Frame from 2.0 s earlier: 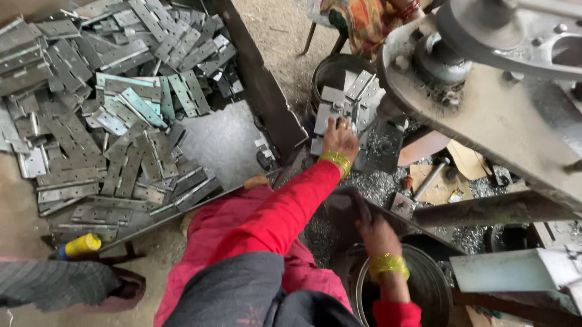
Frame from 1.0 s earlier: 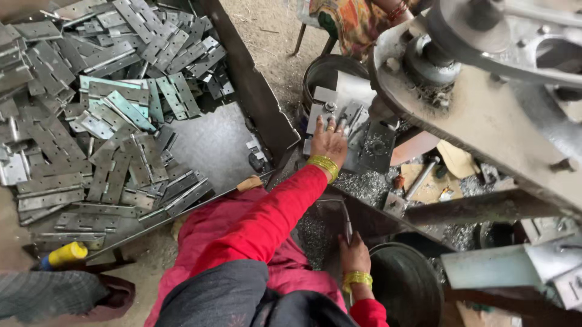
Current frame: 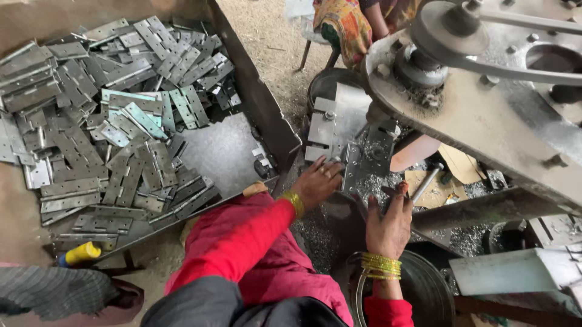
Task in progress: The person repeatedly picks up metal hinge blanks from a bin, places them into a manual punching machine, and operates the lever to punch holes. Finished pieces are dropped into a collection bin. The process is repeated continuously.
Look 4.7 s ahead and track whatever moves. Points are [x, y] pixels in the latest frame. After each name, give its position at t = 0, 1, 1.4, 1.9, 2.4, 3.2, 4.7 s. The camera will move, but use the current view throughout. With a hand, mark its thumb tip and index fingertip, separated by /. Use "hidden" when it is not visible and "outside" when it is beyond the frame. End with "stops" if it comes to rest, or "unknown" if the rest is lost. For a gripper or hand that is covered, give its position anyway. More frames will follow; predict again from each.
metal machine lever handle: [362, 209] [364, 214] [362, 209] [352, 228] [354, 227] [353, 232] [376, 203]
steel hinge: [342, 162] [356, 164] [347, 154] [342, 148] [346, 136] [356, 116] [352, 111]
left hand: [338, 186]/[345, 173] [344, 181]/[360, 172] [346, 181]/[352, 160] [338, 169]/[339, 156] [334, 137]/[336, 130] [343, 130]/[342, 120] [258, 199]/[256, 188]
right hand: [372, 199]/[403, 183] [382, 200]/[390, 196] [374, 198]/[392, 190] [347, 240]/[360, 240] [350, 237]/[362, 237] [348, 243]/[360, 245] [276, 219]/[279, 202]

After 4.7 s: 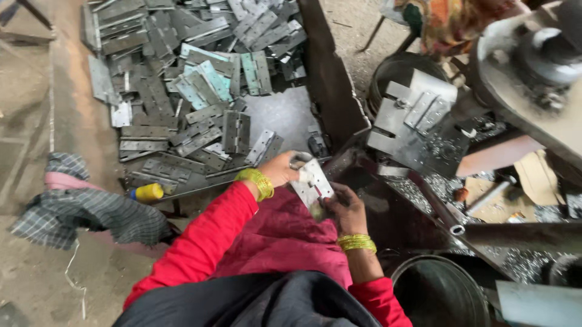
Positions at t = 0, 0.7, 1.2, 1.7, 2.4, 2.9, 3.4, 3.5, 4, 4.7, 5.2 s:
metal machine lever handle: [436, 205] [411, 216] [406, 219] [403, 219] [412, 216] [411, 212] [420, 201] [428, 209] [428, 209] [406, 219] [412, 215]
steel hinge: [426, 111] [426, 111] [426, 111] [426, 111] [432, 90] hidden hidden hidden hidden hidden hidden
steel hinge: [313, 187] [416, 139] [413, 139] [414, 138] [418, 124] [429, 107] [426, 122] [414, 143] [423, 141] [413, 141] [415, 128]
left hand: [311, 175]/[310, 164] [412, 167]/[414, 159] [397, 162]/[392, 160] [398, 171]/[396, 169] [404, 123]/[411, 129] [401, 113]/[393, 108] [411, 146]/[408, 134] [398, 172]/[400, 156] [429, 156]/[423, 149] [404, 154]/[402, 146] [401, 129]/[409, 129]
right hand: [325, 199]/[330, 182] [406, 224]/[422, 213] [398, 228]/[407, 235] [393, 232]/[403, 239] [400, 228]/[412, 231] [403, 229]/[416, 233] [426, 210]/[458, 207] [442, 201]/[481, 194] [445, 205]/[473, 194] [399, 229]/[409, 235] [402, 229]/[415, 236]

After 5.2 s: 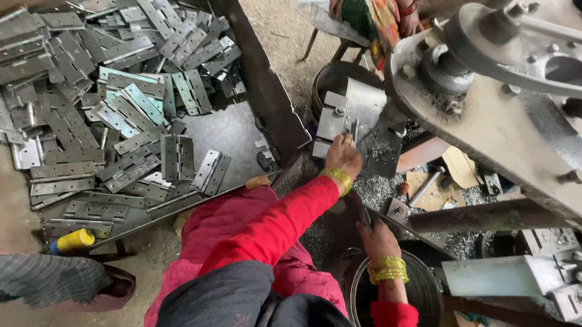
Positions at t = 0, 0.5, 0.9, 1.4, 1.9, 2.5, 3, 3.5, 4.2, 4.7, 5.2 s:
metal machine lever handle: [364, 214] [362, 213] [363, 211] [363, 213] [352, 232] [354, 230] [367, 204] [367, 201] [354, 228] [351, 225] [360, 218]
steel hinge: [354, 134] [355, 134] [354, 135] [357, 126] [358, 124] [364, 115] [362, 114] [362, 114] [362, 114] [362, 114] [365, 96]
steel hinge: [211, 173] [211, 173] [211, 173] [211, 173] [211, 173] [211, 173] [214, 167] [344, 157] [355, 148] [354, 144] [355, 128]
left hand: [342, 136]/[349, 136] [360, 150]/[358, 147] [349, 145]/[347, 144] [345, 133]/[347, 134] [336, 138]/[333, 139] [353, 140]/[357, 139] [215, 170]/[205, 153] [336, 165]/[334, 160] [347, 162]/[347, 148] [335, 145]/[339, 138] [343, 129]/[344, 130]
right hand: [357, 229]/[369, 233] [357, 228]/[369, 229] [359, 226]/[370, 226] [356, 228]/[369, 231] [348, 236]/[358, 238] [348, 239]/[357, 241] [385, 198]/[398, 194] [381, 198]/[396, 193] [346, 236]/[356, 236] stops

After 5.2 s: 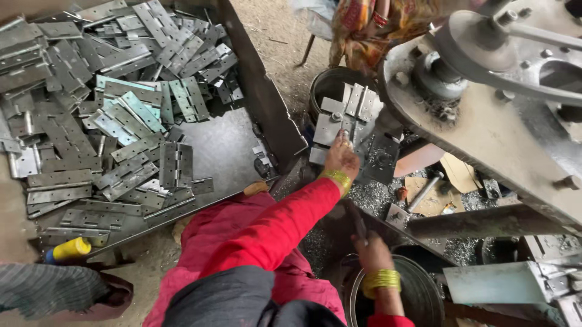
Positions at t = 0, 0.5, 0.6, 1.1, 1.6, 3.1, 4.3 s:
metal machine lever handle: [358, 223] [354, 227] [351, 237] [350, 235] [368, 226] [360, 223] [353, 232]
steel hinge: [361, 102] [359, 93] [360, 90] hidden hidden hidden hidden
steel hinge: [352, 134] [350, 122] [359, 127] [363, 120] [348, 182] [352, 135] [361, 118]
left hand: [339, 134]/[340, 136] [351, 148]/[349, 134] [351, 143]/[351, 124] [353, 132]/[352, 119] [346, 189]/[351, 184] [321, 135]/[316, 130] [355, 137]/[354, 131]
right hand: [348, 239]/[358, 240] [347, 239]/[356, 242] [348, 240]/[358, 240] [342, 242]/[353, 246] [381, 210]/[393, 207] [352, 233]/[363, 236] [349, 245]/[357, 249]

